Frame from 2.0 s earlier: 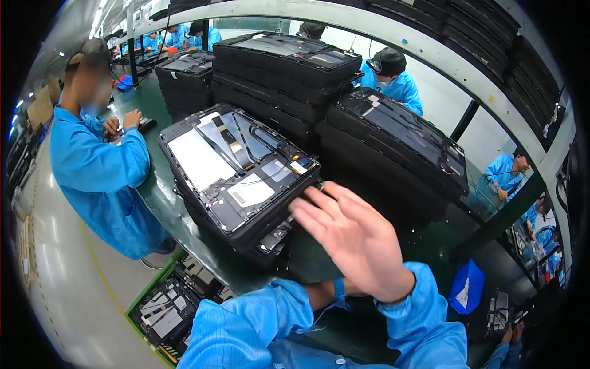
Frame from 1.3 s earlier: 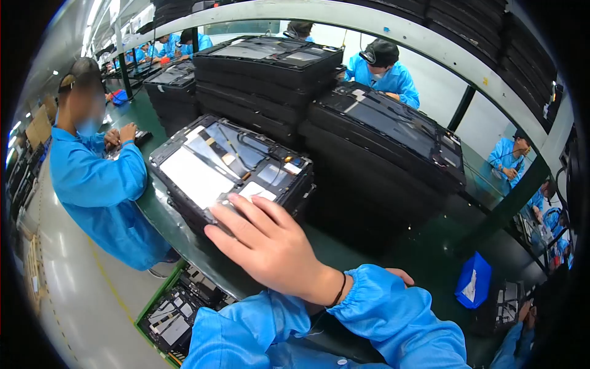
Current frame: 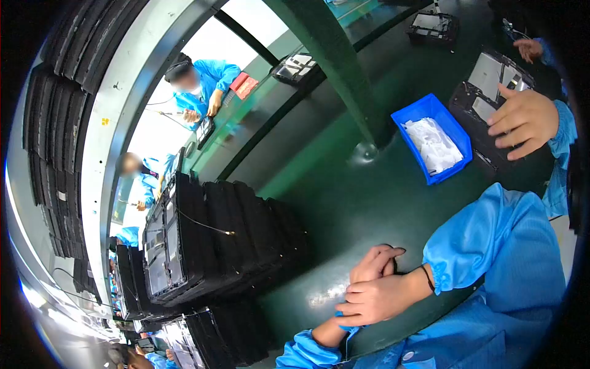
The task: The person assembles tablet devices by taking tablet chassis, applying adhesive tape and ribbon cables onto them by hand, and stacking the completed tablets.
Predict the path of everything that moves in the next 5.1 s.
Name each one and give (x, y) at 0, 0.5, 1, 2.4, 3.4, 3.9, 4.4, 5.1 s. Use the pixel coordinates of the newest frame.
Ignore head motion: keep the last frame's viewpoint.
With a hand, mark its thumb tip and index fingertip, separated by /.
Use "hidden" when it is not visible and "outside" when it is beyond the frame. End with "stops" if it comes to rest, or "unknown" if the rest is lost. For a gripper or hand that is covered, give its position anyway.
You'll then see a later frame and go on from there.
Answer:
right hand: (360, 314)/(337, 310) (380, 314)/(355, 311) (358, 318)/(334, 315) (357, 321)/(339, 318) unknown

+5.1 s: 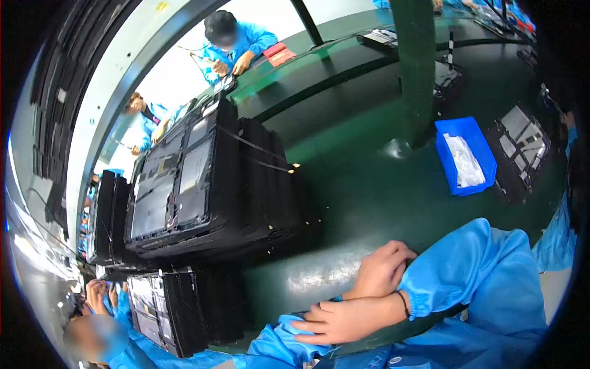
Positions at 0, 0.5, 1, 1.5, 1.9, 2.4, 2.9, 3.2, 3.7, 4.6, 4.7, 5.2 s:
black tablet chassis with silver panel: (444, 77) (444, 77) (444, 77) (444, 77) (444, 77) (444, 77) (444, 77) (444, 77) (444, 77) (444, 77) (444, 77) (409, 96)
right hand: (324, 343)/(299, 337) (328, 337)/(295, 334) (324, 336)/(298, 334) (323, 336)/(299, 333) (324, 336)/(300, 333) (323, 336)/(300, 332) (324, 336)/(301, 332) (324, 337)/(301, 333) (325, 335)/(301, 332) (363, 58)/(347, 69) (324, 67)/(321, 68) (346, 77)/(343, 67)

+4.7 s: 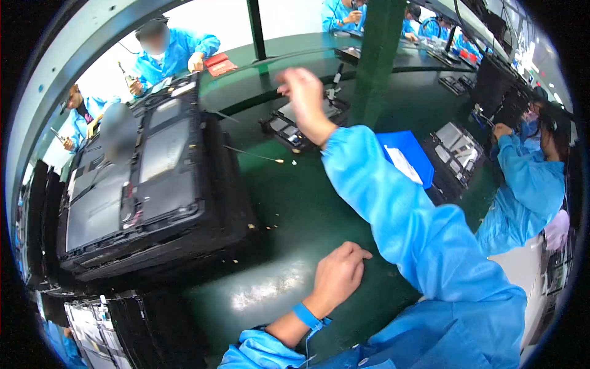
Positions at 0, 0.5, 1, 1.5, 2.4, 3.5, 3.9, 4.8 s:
black tablet chassis with silver panel: (295, 120) (298, 126) (303, 133) (274, 101) (322, 251) (351, 244) stops
wide black ribbon cable: hidden hidden hidden hidden (319, 272) (350, 318) (354, 317) (343, 262)
left hand: (358, 262)/(368, 256) (362, 258)/(364, 256) (359, 260)/(368, 256) (341, 246)/(349, 243) (308, 277)/(292, 263) (340, 298)/(351, 297) (345, 302)/(357, 302) (336, 251)/(330, 249)
right hand: (284, 75)/(279, 76) (290, 91)/(289, 81) (293, 97)/(292, 89) (279, 74)/(285, 71) (355, 230)/(356, 194) (358, 289)/(353, 281) (358, 288)/(357, 284) (375, 269)/(366, 255)

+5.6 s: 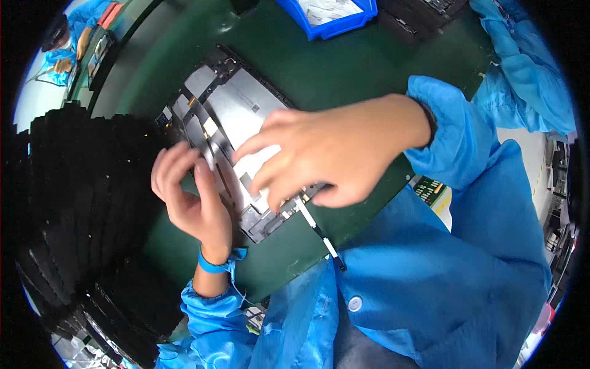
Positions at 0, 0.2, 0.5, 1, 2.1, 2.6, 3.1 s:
narrow black ribbon cable: (319, 231) (303, 239) (301, 227) (329, 246) (241, 136) stops
left hand: (206, 163)/(198, 153) (266, 213)/(276, 216) (295, 217)/(281, 229) (288, 214)/(306, 209) (249, 142)/(235, 147) stops
right hand: (302, 188)/(273, 200) (300, 200)/(285, 205) (294, 189)/(284, 188) (297, 186)/(295, 181) (311, 67)/(299, 47) (300, 185)/(293, 177) (296, 182)/(290, 178)

